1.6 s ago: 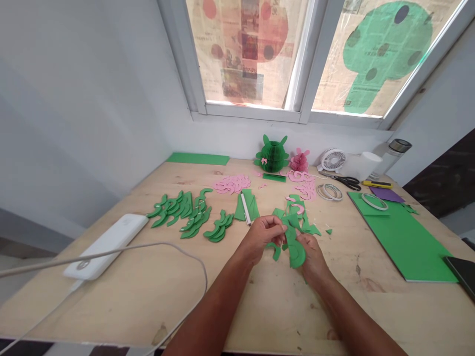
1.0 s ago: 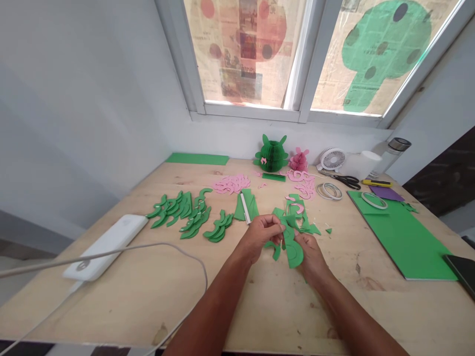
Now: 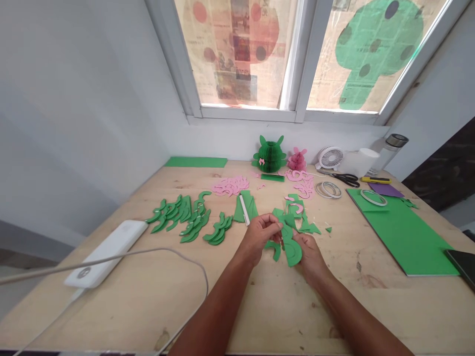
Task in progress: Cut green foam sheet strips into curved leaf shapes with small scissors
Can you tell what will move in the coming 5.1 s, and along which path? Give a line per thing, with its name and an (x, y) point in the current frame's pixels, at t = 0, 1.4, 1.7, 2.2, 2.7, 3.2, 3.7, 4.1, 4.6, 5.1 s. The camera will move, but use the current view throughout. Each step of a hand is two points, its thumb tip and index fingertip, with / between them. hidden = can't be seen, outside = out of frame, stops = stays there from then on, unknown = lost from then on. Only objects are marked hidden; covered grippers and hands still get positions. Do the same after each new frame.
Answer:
green foam piece with curved edges: (290, 246) (286, 247) (286, 247) (286, 248) (286, 247) (286, 247) (284, 247) (280, 244) stops

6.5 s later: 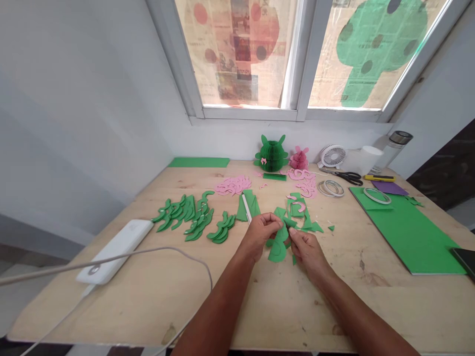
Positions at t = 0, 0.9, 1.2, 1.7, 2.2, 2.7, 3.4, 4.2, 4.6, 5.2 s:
green foam piece with curved edges: (279, 243) (278, 244) (278, 244) (278, 244) (279, 244) (281, 239) (289, 234) (291, 227) (292, 225) (292, 223)
small dark scissors: (289, 228) (288, 228) (288, 228) (289, 228) (289, 228) (296, 224) (305, 229) (308, 224) (313, 223) (313, 221)
right hand: (290, 228)/(290, 247) (290, 228)/(289, 246) (290, 228)/(292, 247) (290, 228)/(294, 248) (291, 228)/(292, 247) (293, 229)/(288, 236) (292, 230)/(295, 236) (296, 227)/(299, 230) (300, 224)/(302, 228) (301, 223)/(304, 229)

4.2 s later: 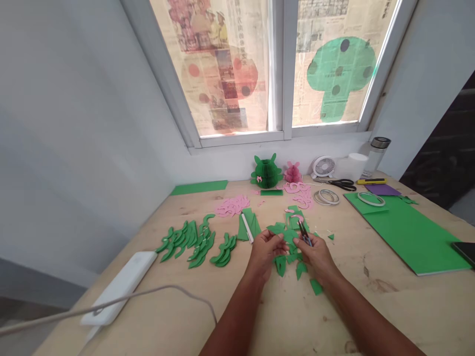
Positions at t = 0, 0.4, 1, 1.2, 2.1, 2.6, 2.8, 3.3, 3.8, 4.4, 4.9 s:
green foam piece with curved edges: (289, 239) (290, 237) (289, 235) (289, 235) (291, 237) (287, 234) (285, 233) (273, 226) (273, 226) (277, 228) (278, 229)
small dark scissors: (305, 234) (309, 232) (309, 230) (311, 230) (311, 231) (311, 232) (310, 232) (297, 248) (295, 251) (299, 251) (299, 251)
left hand: (286, 235)/(279, 239) (284, 233)/(281, 238) (284, 234)/(281, 238) (284, 233)/(281, 239) (291, 241)/(282, 242) (293, 241)/(287, 241) (288, 237)/(282, 236) (277, 231)/(271, 230) (276, 231)/(270, 231) (282, 232)/(278, 232) (283, 233)/(280, 233)

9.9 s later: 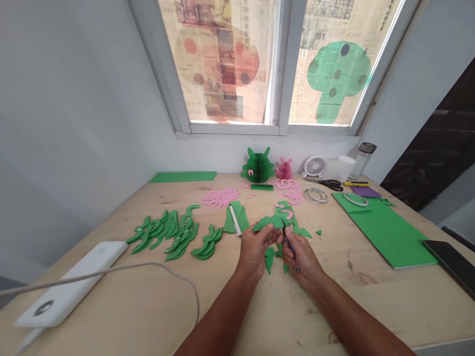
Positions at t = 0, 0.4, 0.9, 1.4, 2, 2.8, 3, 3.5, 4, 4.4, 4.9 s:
small dark scissors: (288, 243) (287, 242) (285, 237) (282, 235) (282, 235) (283, 245) (283, 245) (281, 240) (285, 239) (285, 243) (289, 245)
right hand: (288, 228)/(280, 243) (286, 229)/(281, 244) (284, 228)/(280, 245) (283, 230)/(279, 248) (284, 229)/(279, 248) (282, 231)/(277, 249) (281, 231)/(275, 248) (281, 232)/(275, 248) (285, 229)/(285, 249) (284, 229)/(287, 250) (287, 227)/(290, 252)

